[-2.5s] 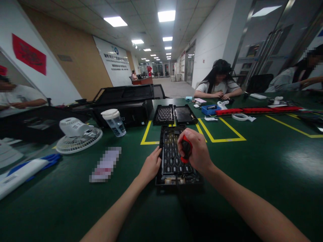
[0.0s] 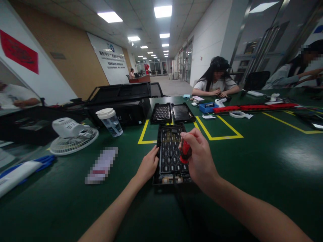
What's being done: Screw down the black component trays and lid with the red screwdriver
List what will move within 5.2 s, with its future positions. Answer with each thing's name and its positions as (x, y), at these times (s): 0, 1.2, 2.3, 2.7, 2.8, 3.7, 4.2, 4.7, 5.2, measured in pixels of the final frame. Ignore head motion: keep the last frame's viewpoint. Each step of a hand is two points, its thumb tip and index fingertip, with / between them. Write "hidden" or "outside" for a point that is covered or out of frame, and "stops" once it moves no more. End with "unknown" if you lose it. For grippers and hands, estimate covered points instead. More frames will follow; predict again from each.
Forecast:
right hand: (183, 132)/(189, 140) (182, 140)/(177, 154) (184, 135)/(180, 137) (182, 135)/(179, 136) (182, 135)/(180, 136) (178, 136)/(180, 138) (178, 135)/(182, 138) stops

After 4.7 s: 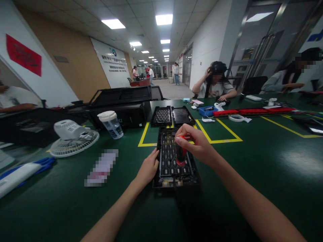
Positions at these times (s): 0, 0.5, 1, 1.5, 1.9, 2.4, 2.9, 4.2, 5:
right hand: (176, 139)/(182, 143) (176, 138)/(183, 142) (178, 135)/(186, 140) (180, 134)/(190, 141) (181, 134)/(191, 142) (179, 135)/(184, 137) (181, 137)/(181, 145) (188, 139)/(182, 140) (184, 139)/(182, 138)

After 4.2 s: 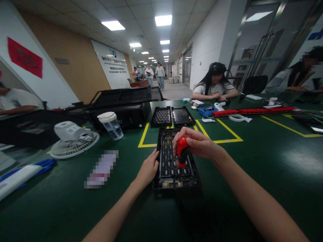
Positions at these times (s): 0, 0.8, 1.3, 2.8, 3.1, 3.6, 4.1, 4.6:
right hand: (186, 140)/(181, 141) (183, 141)/(181, 139) (182, 142)/(186, 141) (186, 136)/(183, 148) (186, 136)/(181, 147) (184, 138)/(178, 147) (183, 140)/(178, 146) (183, 141)/(179, 144)

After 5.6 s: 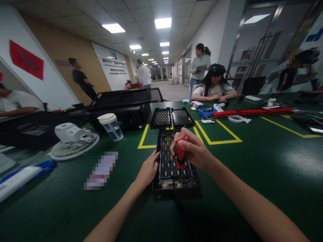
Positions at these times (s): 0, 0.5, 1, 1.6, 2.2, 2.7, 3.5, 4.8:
right hand: (179, 143)/(182, 143) (177, 142)/(184, 143) (178, 140)/(185, 144) (178, 142)/(185, 147) (177, 149)/(179, 146) (183, 139)/(177, 150) (183, 139)/(178, 144) (179, 142)/(182, 143)

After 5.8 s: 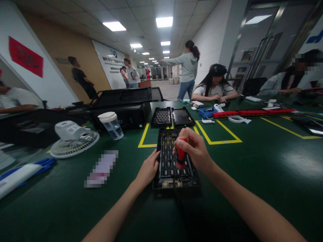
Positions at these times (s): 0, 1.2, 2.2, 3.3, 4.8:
right hand: (178, 141)/(185, 146) (179, 141)/(189, 150) (181, 141)/(187, 144) (187, 138)/(182, 146) (186, 141)/(185, 141)

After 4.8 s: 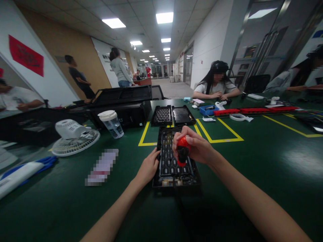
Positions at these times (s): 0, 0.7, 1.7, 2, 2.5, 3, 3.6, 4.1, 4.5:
right hand: (186, 139)/(185, 139) (186, 142)/(188, 142) (181, 144)/(188, 145) (180, 145)/(188, 146) (177, 145)/(186, 146) (177, 144)/(188, 147) (178, 142)/(189, 149) (177, 141)/(188, 150) (176, 142)/(184, 150)

